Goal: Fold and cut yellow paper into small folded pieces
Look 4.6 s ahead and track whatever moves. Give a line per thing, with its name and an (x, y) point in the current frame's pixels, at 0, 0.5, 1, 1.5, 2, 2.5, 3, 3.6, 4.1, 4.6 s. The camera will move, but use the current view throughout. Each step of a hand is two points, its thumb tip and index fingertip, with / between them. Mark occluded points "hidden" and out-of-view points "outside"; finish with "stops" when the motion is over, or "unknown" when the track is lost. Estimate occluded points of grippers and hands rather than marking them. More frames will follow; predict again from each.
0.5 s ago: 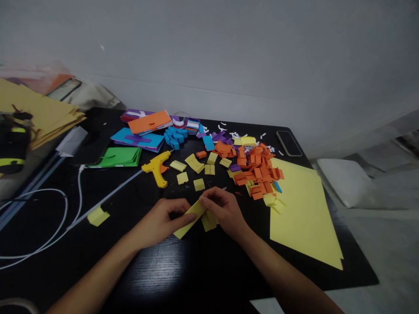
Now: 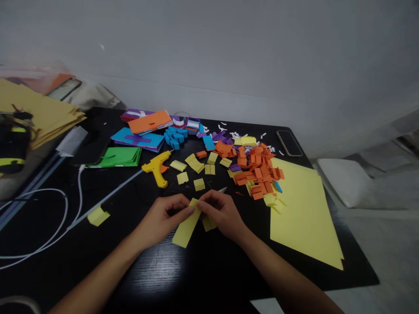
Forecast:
folded yellow paper strip: (187, 223) (188, 233) (190, 233) (189, 235) (192, 231) (193, 230) (191, 227) (190, 224) (190, 225) (187, 227)
left hand: (196, 206)/(191, 215) (193, 208)/(190, 214) (193, 209)/(190, 216) (193, 209)/(190, 217) (193, 207)/(190, 213) (191, 205)/(188, 213) (192, 202)/(189, 210) (190, 204)/(191, 201) (191, 206)/(192, 205) (190, 206)/(192, 207)
right hand: (196, 203)/(199, 207) (194, 210)/(195, 213) (197, 212)/(198, 213) (196, 211)/(197, 214) (192, 209)/(195, 211) (194, 208)/(195, 210) (194, 211)/(191, 203) (194, 206)/(195, 199) (195, 206)/(192, 199) (194, 206)/(193, 203)

